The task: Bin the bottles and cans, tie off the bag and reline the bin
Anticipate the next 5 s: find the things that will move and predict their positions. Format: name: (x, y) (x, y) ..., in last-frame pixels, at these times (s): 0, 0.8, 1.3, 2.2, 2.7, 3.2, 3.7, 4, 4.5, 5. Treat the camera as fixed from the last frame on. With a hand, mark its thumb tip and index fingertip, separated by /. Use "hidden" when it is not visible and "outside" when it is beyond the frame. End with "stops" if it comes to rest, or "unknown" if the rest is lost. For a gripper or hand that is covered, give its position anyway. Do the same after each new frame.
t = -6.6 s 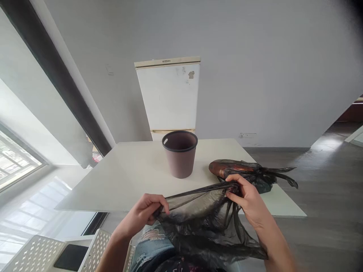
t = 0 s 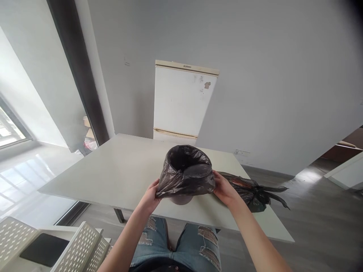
mauve plastic bin: (183, 185) (183, 185) (183, 183) (212, 154) (226, 158) stops
black bin liner: (186, 172) (187, 171) (186, 169) (214, 141) (231, 147) stops
left hand: (164, 183)/(164, 181) (172, 192)/(162, 173) (164, 193)/(162, 181) (162, 194)/(162, 186) (162, 193)/(163, 185) (165, 184)/(163, 184) (173, 161)/(165, 165) (173, 168)/(163, 167) stops
right hand: (209, 178)/(206, 171) (212, 183)/(211, 171) (201, 188)/(202, 173) (219, 148)/(219, 142) (232, 151)/(232, 145) (192, 177)/(192, 180) (181, 170)/(182, 175) (179, 169)/(186, 173) (183, 165)/(190, 169) (182, 165)/(190, 168)

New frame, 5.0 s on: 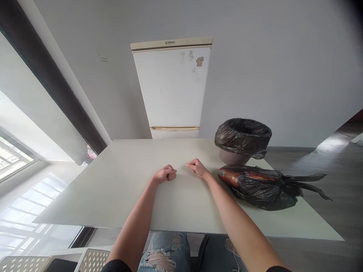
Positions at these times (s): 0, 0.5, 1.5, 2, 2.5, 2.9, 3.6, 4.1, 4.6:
filled black trash bag: (260, 187) (260, 187) (233, 179) (179, 165) (180, 166) (180, 167) (178, 160) stops
left hand: (177, 171)/(166, 172) (178, 170)/(167, 172) (178, 166)/(168, 171) (168, 156)/(167, 155) (173, 164)/(174, 160) (177, 164)/(178, 165) (152, 158)/(152, 158) (161, 157)/(160, 157) (146, 158)/(151, 161)
right hand: (186, 165)/(196, 167) (185, 168)/(192, 171) (253, 179)/(257, 177) (186, 168)/(187, 172) (189, 168)/(188, 163) (187, 168)/(186, 167) (210, 158)/(210, 158) (193, 161)/(192, 162) (213, 159)/(213, 157)

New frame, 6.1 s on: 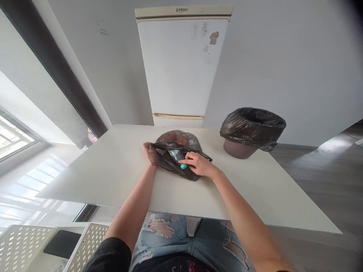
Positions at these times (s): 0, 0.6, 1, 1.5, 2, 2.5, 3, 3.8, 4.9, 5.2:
filled black trash bag: (177, 154) (183, 158) (188, 156) (188, 156) (188, 156) (188, 156) (182, 155) (184, 155) (183, 156) (185, 160)
clear bottle with teal cap: (177, 157) (191, 152) (189, 155) (178, 148) (138, 135) (136, 137) stops
clear bottle with teal cap: hidden (196, 159) (196, 159) (196, 155) (195, 156) (195, 156) (193, 153) (197, 143) (186, 162) (177, 147)
left hand: (154, 145)/(152, 143) (163, 149)/(167, 148) (168, 139)/(176, 146) (172, 149)/(181, 145) (148, 142)/(133, 136) (144, 144)/(131, 139) (142, 147)/(129, 143) (178, 151)/(179, 145) (180, 163)/(189, 157) (173, 154)/(179, 145)
right hand: (190, 165)/(179, 163) (205, 148)/(202, 147) (213, 140)/(205, 142) (206, 142)/(202, 140) (202, 143)/(197, 146) (190, 157)/(193, 162) (192, 160)/(193, 147) (205, 146)/(206, 139) (204, 142)/(200, 143) (205, 142)/(198, 142)

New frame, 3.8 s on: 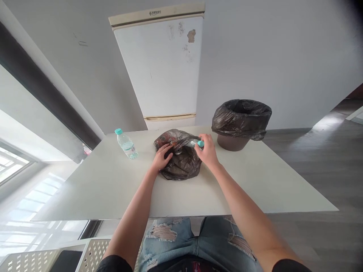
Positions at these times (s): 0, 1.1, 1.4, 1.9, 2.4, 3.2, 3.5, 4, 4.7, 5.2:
clear bottle with teal cap: (189, 143) (180, 163) (169, 149) (142, 144) (142, 146) (114, 159) stops
left hand: (172, 153)/(173, 146) (174, 165)/(183, 158) (166, 158)/(171, 147) (151, 147)/(138, 143) (151, 151)/(138, 147) (130, 163)/(102, 162) (159, 161)/(160, 159) (173, 158)/(166, 147) (172, 157)/(174, 151) (163, 148)/(166, 148)
right hand: (197, 144)/(197, 138) (195, 141)/(192, 142) (196, 140)/(190, 141) (187, 147)/(186, 151) (186, 149)/(186, 155) (188, 148)/(191, 155) (194, 145)/(197, 153) (184, 159)/(184, 163) (189, 157)/(186, 160) (191, 154)/(188, 155)

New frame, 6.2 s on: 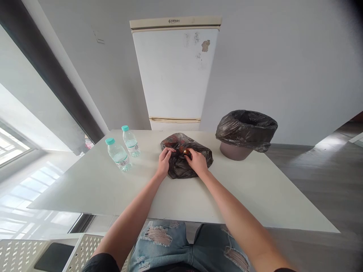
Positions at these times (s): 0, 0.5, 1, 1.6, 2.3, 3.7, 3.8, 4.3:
orange drink can: (185, 152) (187, 152) (188, 153) (188, 155) (190, 162) (149, 147) stops
left hand: (171, 151)/(173, 153) (171, 150)/(172, 152) (171, 151)/(171, 152) (175, 154)/(175, 152) (190, 169)/(189, 154) unknown
right hand: (186, 156)/(188, 151) (189, 154)/(190, 152) (194, 151)/(194, 153) (195, 153)/(193, 153) (197, 158)/(195, 158) (195, 156)/(192, 158) stops

